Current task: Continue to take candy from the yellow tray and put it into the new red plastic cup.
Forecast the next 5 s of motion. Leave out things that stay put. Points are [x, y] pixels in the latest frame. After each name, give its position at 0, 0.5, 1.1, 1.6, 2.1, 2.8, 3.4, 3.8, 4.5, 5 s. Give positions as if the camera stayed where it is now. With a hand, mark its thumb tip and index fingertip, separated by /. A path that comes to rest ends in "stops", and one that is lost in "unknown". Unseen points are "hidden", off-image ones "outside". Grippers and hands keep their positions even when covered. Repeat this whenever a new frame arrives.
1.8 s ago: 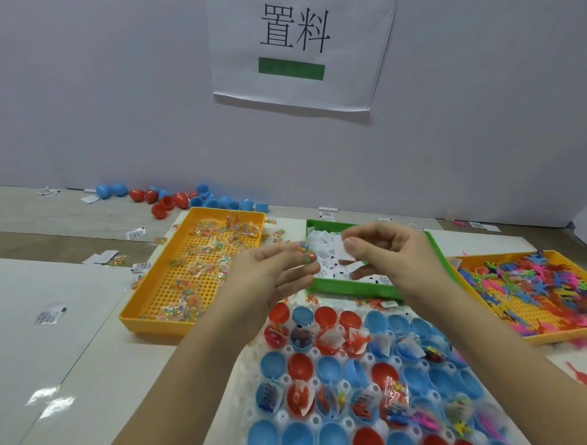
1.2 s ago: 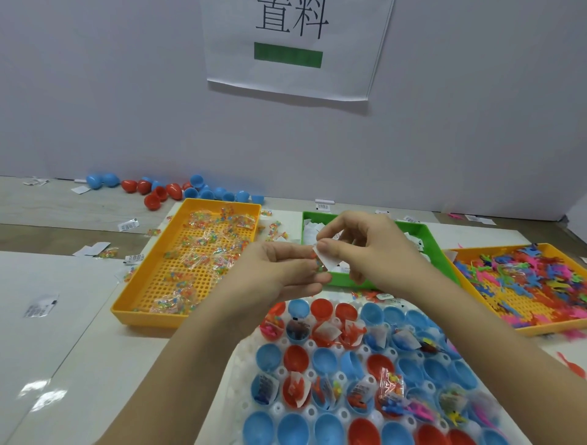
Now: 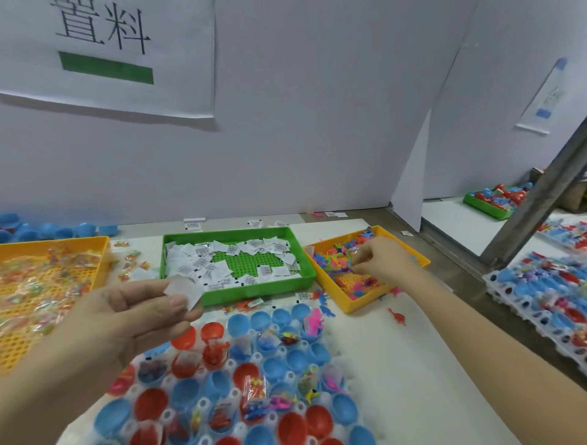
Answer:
white paper slip: [184, 292] [193, 290] [192, 318] [180, 324] [242, 393] outside outside outside hidden hidden
small blue plastic toy: hidden [272, 255] [198, 313] [187, 322] [256, 385] outside outside outside hidden hidden
left hand: [180, 325]/[183, 295] [191, 308]/[201, 291] [216, 336]/[215, 315] [205, 316]/[145, 217] [122, 418]/[106, 331] outside outside outside [17, 343]/[13, 321] [0, 266]/[14, 268]
right hand: [353, 267]/[351, 267] [279, 258]/[282, 227] [211, 311]/[183, 266] [193, 322]/[171, 310] [259, 389]/[253, 383] outside outside outside [225, 376]/[211, 357] [229, 314]/[220, 313]

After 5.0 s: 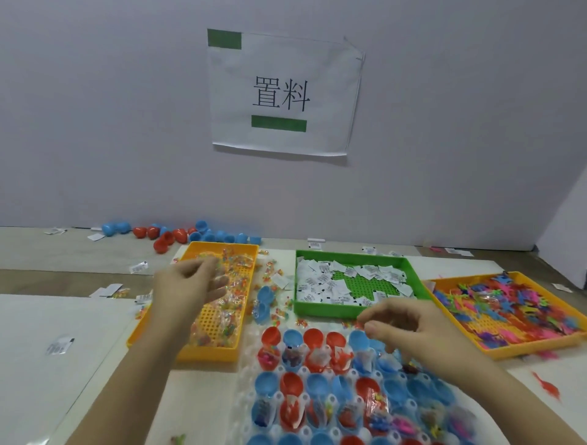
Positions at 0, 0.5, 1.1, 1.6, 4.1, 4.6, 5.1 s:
small clear candy packet: [218, 264] [280, 268] [281, 264] [281, 269] hidden hidden hidden
white printed paper slip: hidden hidden hidden [365, 277] hidden hidden [319, 293]
left hand: [214, 257]/[218, 259] [276, 271]/[280, 260] [280, 268]/[281, 257] [274, 273]/[282, 257] unknown
right hand: [363, 326]/[357, 324] [354, 285]/[348, 283] [361, 305]/[360, 301] [363, 272]/[363, 260] unknown

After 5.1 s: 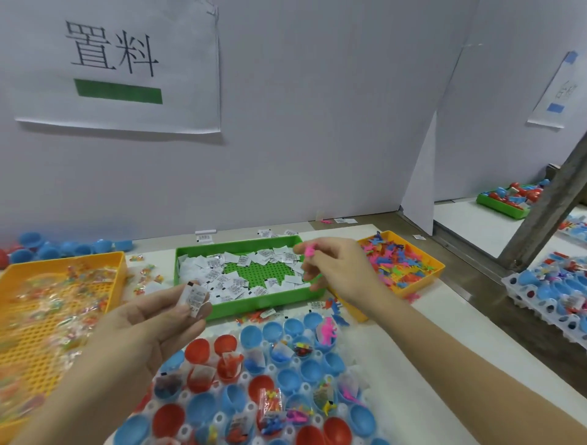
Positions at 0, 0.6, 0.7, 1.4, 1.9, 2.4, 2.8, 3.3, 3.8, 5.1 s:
white printed paper slip: [193, 298] [131, 280] [126, 279] [146, 278] [146, 278] [153, 275] [188, 303] outside outside outside
small pink plastic toy: [310, 250] [145, 293] [138, 292] [148, 293] [145, 292] [151, 284] [193, 313] outside outside outside
left hand: [198, 313]/[203, 286] [145, 294]/[139, 274] [137, 290]/[129, 274] [166, 281]/[164, 257] [151, 291]/[174, 266] [156, 290]/[174, 263] [200, 314]/[190, 261] outside outside outside
right hand: [307, 250]/[292, 251] [159, 287]/[178, 304] [148, 287]/[153, 275] [161, 274]/[154, 265] [165, 276]/[168, 270] [163, 278]/[163, 262] [197, 308]/[205, 293] outside/[282, 433] outside [249, 401]/[242, 388]

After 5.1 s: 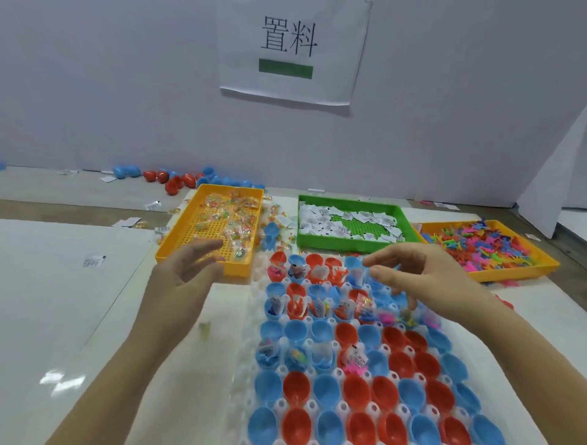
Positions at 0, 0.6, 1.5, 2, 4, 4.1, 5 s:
small clear candy packet: hidden hidden [215, 192] [292, 181] hidden hidden hidden
white barcode paper slip: hidden hidden hidden [358, 216] hidden hidden [339, 210]
left hand: [222, 260]/[226, 239] [243, 202]/[238, 191] [214, 183]/[209, 183] [291, 183]/[295, 180] unknown
right hand: [370, 269]/[363, 265] [409, 223]/[399, 222] [362, 232]/[362, 230] [362, 219]/[363, 216] unknown

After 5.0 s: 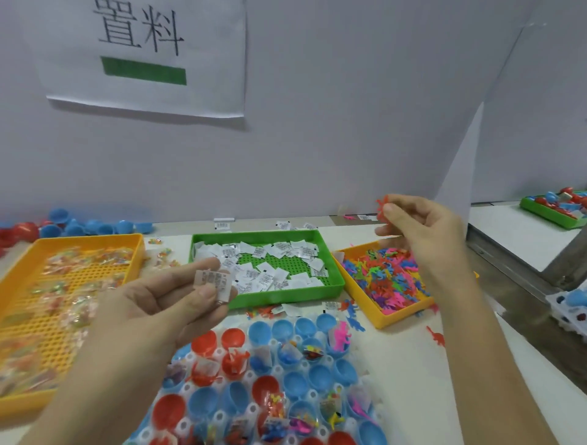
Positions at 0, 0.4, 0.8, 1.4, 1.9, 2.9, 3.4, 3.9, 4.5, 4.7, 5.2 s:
white barcode paper slip: [213, 284] [220, 287] [226, 282] [212, 272] [297, 376] outside outside outside outside outside hidden
small red-orange plastic toy: [382, 209] [232, 285] [223, 286] [224, 279] [289, 364] outside outside outside outside outside hidden
left hand: [216, 297]/[224, 262] [230, 295]/[237, 266] [233, 302]/[236, 261] [215, 284]/[219, 247] [245, 382]/[243, 338] [13, 391]/[35, 366] [31, 389]/[56, 364] [41, 385]/[65, 361] [36, 353]/[46, 347] [82, 320]/[69, 289] [67, 298]/[56, 283]
right hand: [388, 208]/[382, 200] [239, 298]/[232, 274] [230, 287]/[227, 273] [222, 281]/[216, 267] [294, 358]/[292, 341] outside outside outside [329, 404]/[290, 442] [335, 343]/[300, 348] [296, 324]/[257, 313]

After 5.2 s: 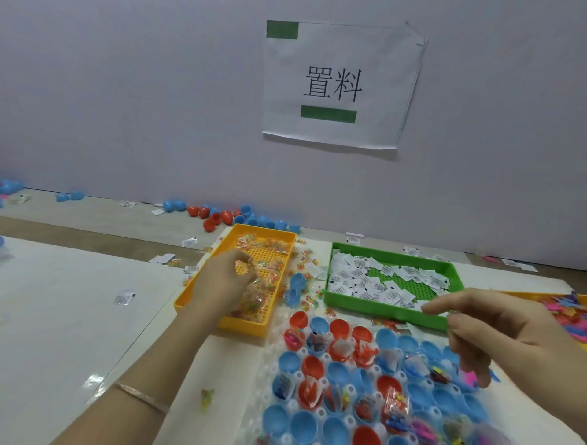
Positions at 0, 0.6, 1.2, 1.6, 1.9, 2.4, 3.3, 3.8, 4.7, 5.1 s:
small clear candy packet: [251, 270] [315, 256] [311, 253] [327, 260] [358, 275] hidden hidden hidden hidden hidden
white paper slip: hidden hidden hidden [424, 296] [427, 283] [389, 291] [394, 275] [396, 273] [403, 276] [399, 269]
small red plastic toy: hidden hidden hidden hidden hidden hidden hidden hidden [446, 283] [399, 274]
left hand: [256, 267]/[251, 255] [313, 252]/[320, 256] [317, 253]/[320, 264] [330, 258]/[332, 260] [349, 272]/[361, 274] [385, 288]/[402, 290] [383, 275]/[401, 270] [406, 278]/[383, 262] [398, 275]/[401, 270] [404, 273]/[415, 269]
right hand: [460, 327]/[420, 311] [396, 297]/[403, 290] [402, 306]/[415, 304] [421, 285]/[417, 283] [430, 279]/[433, 271] [393, 290]/[397, 279] [469, 246]/[472, 242] [525, 340]/[524, 331] [447, 275]/[440, 259] [412, 278]/[407, 274]

